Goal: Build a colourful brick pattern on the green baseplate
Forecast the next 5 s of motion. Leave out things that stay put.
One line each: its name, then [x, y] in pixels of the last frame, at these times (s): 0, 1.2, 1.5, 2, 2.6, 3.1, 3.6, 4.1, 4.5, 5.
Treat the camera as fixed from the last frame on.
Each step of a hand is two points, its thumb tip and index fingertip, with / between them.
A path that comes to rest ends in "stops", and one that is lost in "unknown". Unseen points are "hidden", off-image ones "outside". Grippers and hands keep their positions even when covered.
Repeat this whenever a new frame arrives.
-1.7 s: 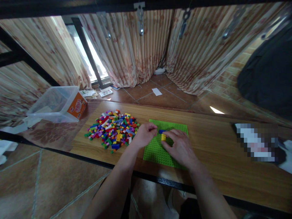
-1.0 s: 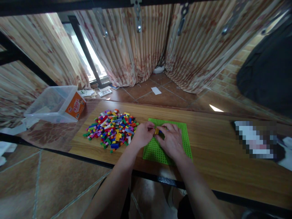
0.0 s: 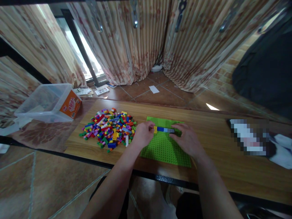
left hand: [152, 130]/[156, 127] [154, 137]/[159, 131] [155, 136]/[159, 126] [156, 136]/[158, 124] [158, 135]/[157, 121] [159, 137]/[157, 120] [159, 137]/[156, 121] [155, 128]/[158, 123] [158, 130]/[160, 130] [134, 115]/[138, 113]
right hand: [170, 134]/[169, 128] [172, 133]/[169, 129] [169, 130]/[168, 126] [160, 131]/[160, 127] stops

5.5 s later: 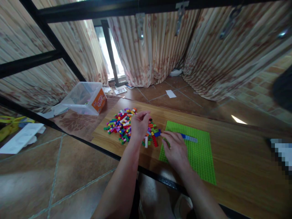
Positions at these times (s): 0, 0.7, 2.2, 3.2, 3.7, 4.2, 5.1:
dark blue brick: [157, 134] [157, 137] [179, 147] stops
left hand: [150, 115]/[152, 113] [144, 113]/[144, 111] [175, 143]/[177, 147] [177, 143]/[177, 147] [175, 143]/[176, 145] [176, 144]/[175, 145] [175, 148]/[175, 152]
right hand: [164, 139]/[160, 135] [159, 139]/[155, 136] [184, 147]/[182, 145] [184, 145]/[179, 148] [183, 145]/[179, 147] [183, 145]/[179, 148] [182, 148]/[179, 150]

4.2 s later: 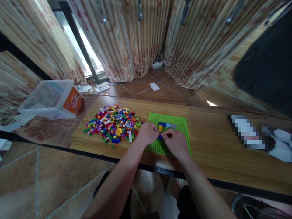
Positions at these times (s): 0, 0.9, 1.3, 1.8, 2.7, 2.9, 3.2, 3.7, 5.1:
left hand: [158, 133]/[158, 135] [157, 138]/[158, 141] [156, 137]/[158, 141] [157, 136]/[157, 141] [157, 133]/[158, 138] [157, 132]/[157, 138] [160, 136]/[157, 138] [160, 138]/[157, 137] [114, 115]/[118, 114]
right hand: [164, 133]/[161, 137] [163, 136]/[162, 138] [163, 136]/[161, 139] [164, 134]/[162, 136] [164, 132]/[161, 135] [165, 131]/[162, 134] [173, 125]/[170, 129] [162, 130]/[163, 133] [141, 136]/[142, 138]

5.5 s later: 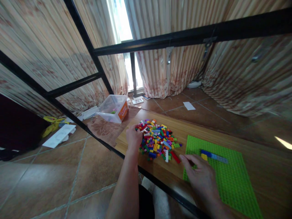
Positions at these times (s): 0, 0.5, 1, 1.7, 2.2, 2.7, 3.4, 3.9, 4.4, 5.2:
orange, red and green brick cluster: hidden hidden hidden hidden hidden [145, 121] [191, 146] [194, 150] [193, 146] [195, 149]
left hand: [138, 130]/[139, 125] [144, 130]/[143, 127] [155, 131]/[159, 131] [157, 133]/[157, 136] [147, 122]/[147, 116] [145, 120]/[146, 116] [192, 151]/[197, 144] [193, 150]/[198, 145] [193, 147]/[192, 141] [194, 151]/[198, 145]
right hand: [181, 156]/[181, 160] [182, 157]/[181, 159] [186, 154]/[185, 158] [186, 156]/[186, 158] [185, 157]/[184, 158] [187, 157]/[186, 160] [197, 149]/[192, 143] [205, 147]/[193, 150] [207, 144]/[195, 145] [201, 146]/[194, 146]

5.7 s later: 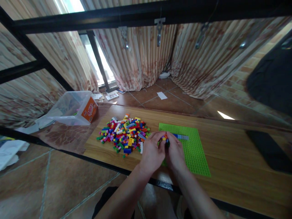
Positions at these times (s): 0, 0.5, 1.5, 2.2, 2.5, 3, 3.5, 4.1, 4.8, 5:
orange, red and green brick cluster: [165, 140] [131, 130] hidden hidden hidden hidden hidden hidden hidden hidden
white, blue, yellow and magenta brick stack: hidden hidden hidden hidden [113, 117] [139, 126] [157, 133] [163, 131] [166, 132] [167, 131]
grey brick: hidden hidden hidden hidden hidden [135, 125] [153, 128] [159, 126] [163, 128] [161, 129]
left hand: [164, 140]/[170, 134] [132, 132]/[134, 127] [105, 124]/[107, 122] [98, 125]/[101, 123] [107, 124]/[109, 122] [140, 131]/[140, 125] [155, 130]/[156, 133] [162, 127]/[163, 130] [164, 130]/[166, 131] [161, 128]/[164, 131]
right hand: [167, 133]/[164, 136] [150, 125]/[150, 130] [128, 119]/[126, 119] [112, 121]/[112, 121] [109, 114]/[108, 114] [142, 120]/[138, 120] [160, 126]/[157, 124] [168, 125]/[163, 123] [170, 126]/[168, 125] [170, 126]/[167, 125]

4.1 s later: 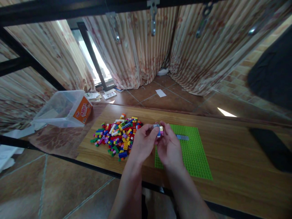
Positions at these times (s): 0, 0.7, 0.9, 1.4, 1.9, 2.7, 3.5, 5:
white, blue, yellow and magenta brick stack: [161, 132] [164, 133] [165, 132] [156, 137] [151, 137] [141, 138] hidden hidden
grey brick: [156, 127] [160, 128] [158, 130] hidden hidden hidden [141, 130] [177, 150]
left hand: [159, 128]/[161, 131] [162, 131]/[164, 132] [158, 129]/[162, 132] [155, 129]/[153, 134] [155, 131]/[157, 132] [130, 131]/[132, 130] [141, 124]/[145, 124] [169, 149]/[169, 140]
right hand: [166, 126]/[161, 124] [168, 127]/[166, 125] [168, 126]/[165, 126] [156, 130]/[154, 129] [158, 129]/[157, 129] [146, 128]/[138, 127] [149, 133]/[149, 129] [181, 151]/[178, 151]

